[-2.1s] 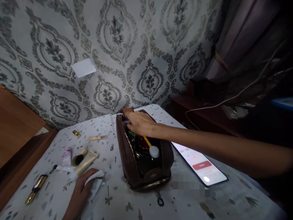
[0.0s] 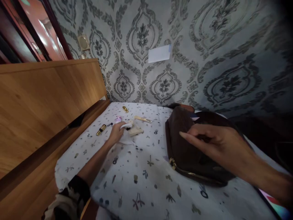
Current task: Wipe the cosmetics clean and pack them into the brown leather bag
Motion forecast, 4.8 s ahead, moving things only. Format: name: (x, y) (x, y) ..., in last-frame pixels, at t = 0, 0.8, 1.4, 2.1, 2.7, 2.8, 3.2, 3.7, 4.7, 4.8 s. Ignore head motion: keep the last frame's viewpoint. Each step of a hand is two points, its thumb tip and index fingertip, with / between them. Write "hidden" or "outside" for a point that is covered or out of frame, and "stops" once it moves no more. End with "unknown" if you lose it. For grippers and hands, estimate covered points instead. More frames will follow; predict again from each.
white wipe: (126, 133) (127, 134) (131, 137) (125, 138) (129, 130) (128, 130) (135, 153) (136, 154) hidden hidden
slim beige cosmetic stick: (143, 120) (143, 120) (143, 120) (148, 124) (133, 151) (132, 151) (143, 145) (145, 151) (211, 105) (204, 108)
left hand: (123, 129)/(128, 129) (123, 136)/(127, 131) (128, 138)/(131, 131) (116, 141)/(122, 136) (131, 134)/(129, 132) (129, 131)/(128, 131) (141, 150)/(143, 149) (143, 151)/(142, 152) unknown

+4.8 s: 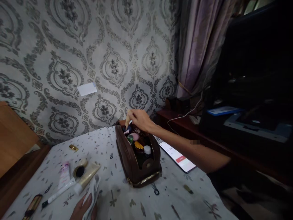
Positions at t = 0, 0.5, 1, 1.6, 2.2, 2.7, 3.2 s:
white wipe: hidden hidden hidden (88, 181) (91, 184) (72, 186) (77, 188)
cream-colored squeeze tube: (88, 175) (88, 175) (88, 175) (93, 170) (92, 175) (90, 181) (90, 192)
right hand: (129, 113)/(130, 119) (123, 129)/(126, 134) (103, 151)/(101, 151) (94, 172)/(97, 172) (87, 196)/(87, 193) (96, 180)/(95, 174) (92, 194)/(94, 172)

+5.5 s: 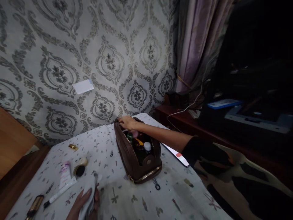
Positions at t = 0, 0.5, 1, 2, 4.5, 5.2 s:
white wipe: (88, 196) (87, 209) (85, 202) hidden hidden hidden
thin white tube with black cap: (60, 192) (60, 192) (60, 192) hidden (133, 148) hidden
left hand: (93, 188)/(97, 185) (94, 189)/(96, 192) (88, 190)/(92, 191) unknown
right hand: (122, 124)/(120, 126) (123, 121)/(123, 125) (120, 128)/(122, 129) (122, 125)/(120, 124) (141, 138)/(142, 144) (132, 138)/(128, 137)

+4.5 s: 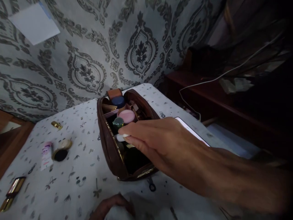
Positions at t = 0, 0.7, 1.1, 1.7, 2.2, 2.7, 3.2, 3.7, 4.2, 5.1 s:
white wipe: hidden hidden hidden outside outside (50, 157) (56, 197) (79, 186) (72, 196) (58, 216)
small jar with black lid: (60, 155) (60, 155) (60, 155) (60, 155) (60, 155) (61, 153) (79, 173) (97, 178) (83, 178) (84, 175)
right hand: (130, 137)/(131, 149) (118, 128)/(111, 127) (121, 129)/(112, 128) outside outside outside/(64, 211) (68, 208)/(72, 180) (82, 195)/(83, 190) (64, 210)/(70, 182) (58, 217)/(78, 181)

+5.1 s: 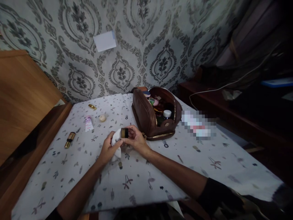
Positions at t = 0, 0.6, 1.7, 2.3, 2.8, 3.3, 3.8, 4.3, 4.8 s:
white wipe: (116, 144) (113, 145) hidden (122, 142) (121, 144) (121, 142) (119, 145) (97, 122) (107, 125)
small jar with black lid: (124, 133) (124, 134) (159, 107) (158, 110) hidden hidden hidden hidden hidden
small cream-colored jar: (103, 117) (103, 117) (103, 117) (103, 117) (103, 117) (103, 117) (103, 117) (103, 117) (111, 128)
left hand: (122, 139)/(120, 138) (117, 136)/(117, 138) unknown
right hand: (121, 140)/(126, 130) (128, 141)/(123, 127) (162, 110)/(160, 100) (159, 114)/(159, 104) (157, 118)/(153, 113) (169, 103)/(166, 108) (159, 134)/(155, 137) (125, 141)/(125, 145) (121, 139)/(121, 136)

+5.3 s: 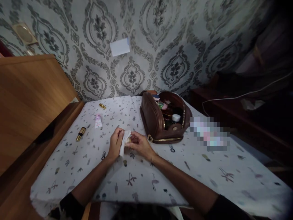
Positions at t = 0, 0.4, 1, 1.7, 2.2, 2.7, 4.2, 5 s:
white wipe: (125, 141) (122, 140) (126, 143) (129, 145) (128, 144) (131, 141) (132, 146) (103, 119)
small cream-colored jar: (128, 141) (128, 137) (128, 137) (177, 112) (173, 95) (166, 92) (165, 114) (165, 114)
left hand: (124, 130)/(124, 135) (122, 129)/(125, 131) (125, 132)/(126, 138) (129, 132)/(126, 130) (128, 133)/(124, 131) (131, 134)/(128, 133) (132, 133)/(131, 136) (102, 112)/(104, 111)
right hand: (125, 144)/(126, 136) (126, 141)/(127, 136) (130, 141)/(130, 136) (189, 114)/(192, 105) (181, 96)/(180, 89) (172, 93)/(169, 87) (171, 114)/(168, 115) (128, 146)/(125, 149)

